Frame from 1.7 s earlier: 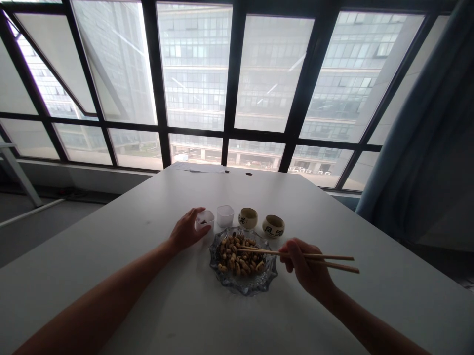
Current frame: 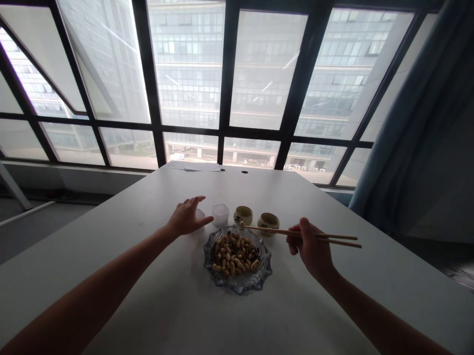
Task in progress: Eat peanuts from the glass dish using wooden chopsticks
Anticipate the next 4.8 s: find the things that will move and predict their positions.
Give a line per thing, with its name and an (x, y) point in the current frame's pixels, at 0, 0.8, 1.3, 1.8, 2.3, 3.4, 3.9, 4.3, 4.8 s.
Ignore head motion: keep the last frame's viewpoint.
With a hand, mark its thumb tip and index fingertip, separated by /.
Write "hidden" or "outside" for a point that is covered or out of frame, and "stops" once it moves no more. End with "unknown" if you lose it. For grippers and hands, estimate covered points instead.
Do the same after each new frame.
pair of wooden chopsticks: (302, 234) (315, 226) (322, 223) (335, 223) (334, 223) (321, 248) (303, 265) (311, 263) (297, 271)
single peanut: (241, 226) (260, 212) (267, 208) (278, 212) hidden hidden hidden hidden hidden
left hand: (211, 218)/(207, 199) (249, 228)/(249, 210) (251, 227)/(246, 208) (275, 239)/(271, 216) (275, 243)/(273, 217) (207, 219)/(202, 207) (208, 223)/(203, 209) stops
right hand: (302, 219)/(290, 233) (319, 210)/(307, 223) (328, 208)/(313, 221) (340, 207)/(330, 220) (341, 206)/(326, 223) (294, 235)/(298, 258) (272, 259)/(290, 276) (278, 255)/(296, 275) (269, 262)/(288, 277)

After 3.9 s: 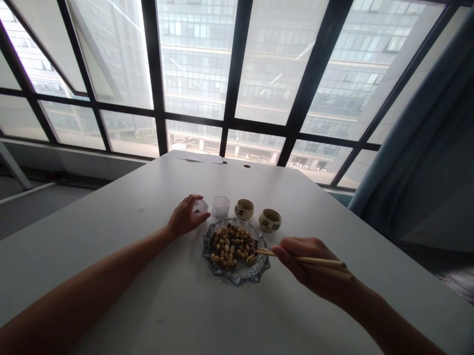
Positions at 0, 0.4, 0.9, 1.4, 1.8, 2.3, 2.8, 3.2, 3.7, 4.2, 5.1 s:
pair of wooden chopsticks: (304, 260) (313, 259) (298, 266) (300, 256) (306, 255) (301, 246) (298, 230) (291, 236) (287, 238) stops
right hand: (273, 253)/(289, 270) (280, 249)/(295, 270) (269, 255)/(288, 271) (273, 244)/(284, 266) (277, 243)/(289, 266) (275, 237)/(284, 256) (299, 213)/(295, 228) (292, 220)/(293, 235) (288, 224)/(288, 238) stops

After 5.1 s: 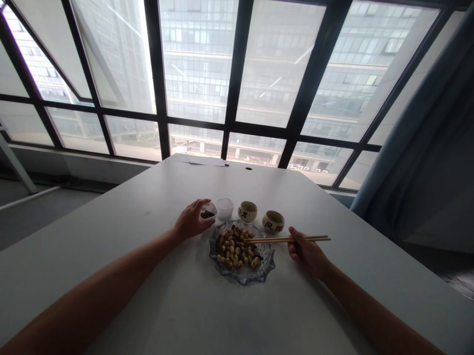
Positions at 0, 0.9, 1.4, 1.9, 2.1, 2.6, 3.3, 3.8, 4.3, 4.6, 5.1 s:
pair of wooden chopsticks: (289, 240) (294, 238) (276, 213) (279, 221) (277, 238) (277, 242) (285, 222) (295, 217) (297, 216) (296, 216) (263, 207)
right hand: (289, 228)/(291, 239) (283, 226)/(286, 241) (265, 201)/(266, 214) (267, 206)/(268, 225) (264, 227)/(270, 245) (262, 233)/(264, 250) (279, 210)/(279, 222) (292, 203)/(292, 215) (295, 202)/(294, 214) (294, 203)/(293, 214) (257, 194)/(256, 207)

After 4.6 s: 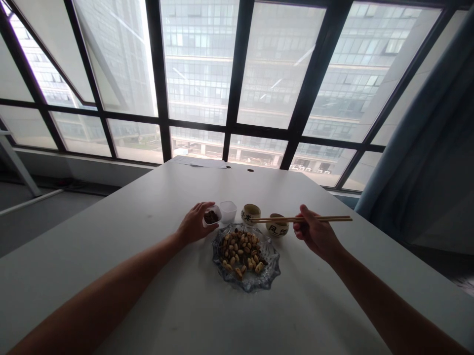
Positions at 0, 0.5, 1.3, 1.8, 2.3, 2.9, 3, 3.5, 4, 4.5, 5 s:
pair of wooden chopsticks: (302, 219) (269, 210) (290, 234) (287, 243) (287, 246) (275, 257) (276, 260) (277, 246) (294, 236) (306, 230) (298, 232)
left hand: (216, 223)/(214, 204) (216, 223)/(215, 204) (216, 223)/(213, 205) (216, 223)/(213, 205) (216, 223)/(213, 205) (216, 223)/(213, 206) (216, 223)/(213, 205) (216, 223)/(213, 206) (215, 223)/(213, 205) (228, 217)/(222, 196) (230, 215)/(238, 194)
right hand: (300, 206)/(299, 217) (262, 197)/(261, 210) (274, 224)/(278, 239) (268, 236)/(274, 251) (268, 237)/(272, 256) (255, 247)/(260, 262) (253, 252)/(259, 267) (266, 232)/(267, 248) (281, 224)/(279, 237) (294, 217)/(289, 230) (282, 217)/(279, 227)

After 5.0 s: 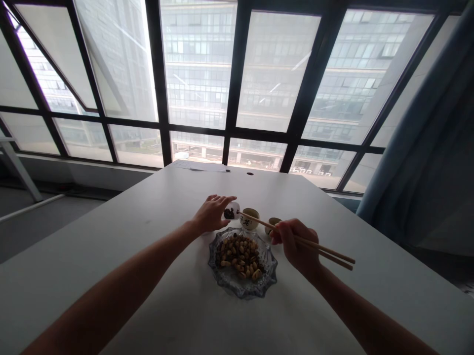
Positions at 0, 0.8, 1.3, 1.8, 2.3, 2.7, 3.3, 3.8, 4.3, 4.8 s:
pair of wooden chopsticks: (295, 238) (288, 244) (287, 243) (288, 232) (290, 242) (295, 227) (300, 217) (302, 217) (299, 216) (248, 215)
left hand: (228, 220)/(236, 199) (229, 219)/(225, 202) (211, 221)/(204, 208) (211, 225)/(204, 209) (211, 226)/(205, 210) (211, 226)/(204, 210) (211, 226)/(205, 210) (211, 226)/(205, 209) (210, 226)/(206, 208) (214, 229)/(208, 211)
right hand: (278, 222)/(276, 233) (270, 232)/(276, 254) (271, 231)/(274, 249) (272, 222)/(276, 237) (268, 240)/(277, 256) (284, 215)/(284, 229) (297, 202)/(295, 216) (298, 199)/(296, 215) (297, 201)/(294, 215) (238, 206)/(239, 219)

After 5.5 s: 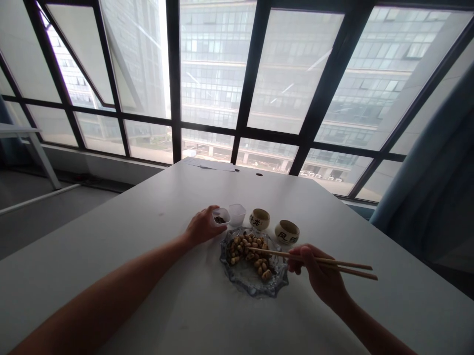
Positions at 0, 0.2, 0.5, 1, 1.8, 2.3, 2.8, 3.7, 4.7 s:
pair of wooden chopsticks: (311, 260) (311, 267) (303, 284) (289, 271) (286, 266) (286, 266) (317, 232) (321, 255) (326, 242)
left hand: (224, 226)/(219, 208) (224, 226)/(219, 208) (224, 226)/(219, 208) (224, 226)/(219, 208) (225, 226)/(220, 208) (225, 226)/(220, 208) (225, 226)/(220, 208) (223, 223)/(218, 206) (218, 218)/(212, 199)
right hand: (299, 248)/(290, 257) (303, 252)/(292, 263) (289, 270)/(280, 279) (280, 259)/(271, 269) (275, 253)/(268, 264) (273, 252)/(268, 264) (312, 220)/(308, 228) (302, 240)/(300, 245) (310, 229)/(305, 236)

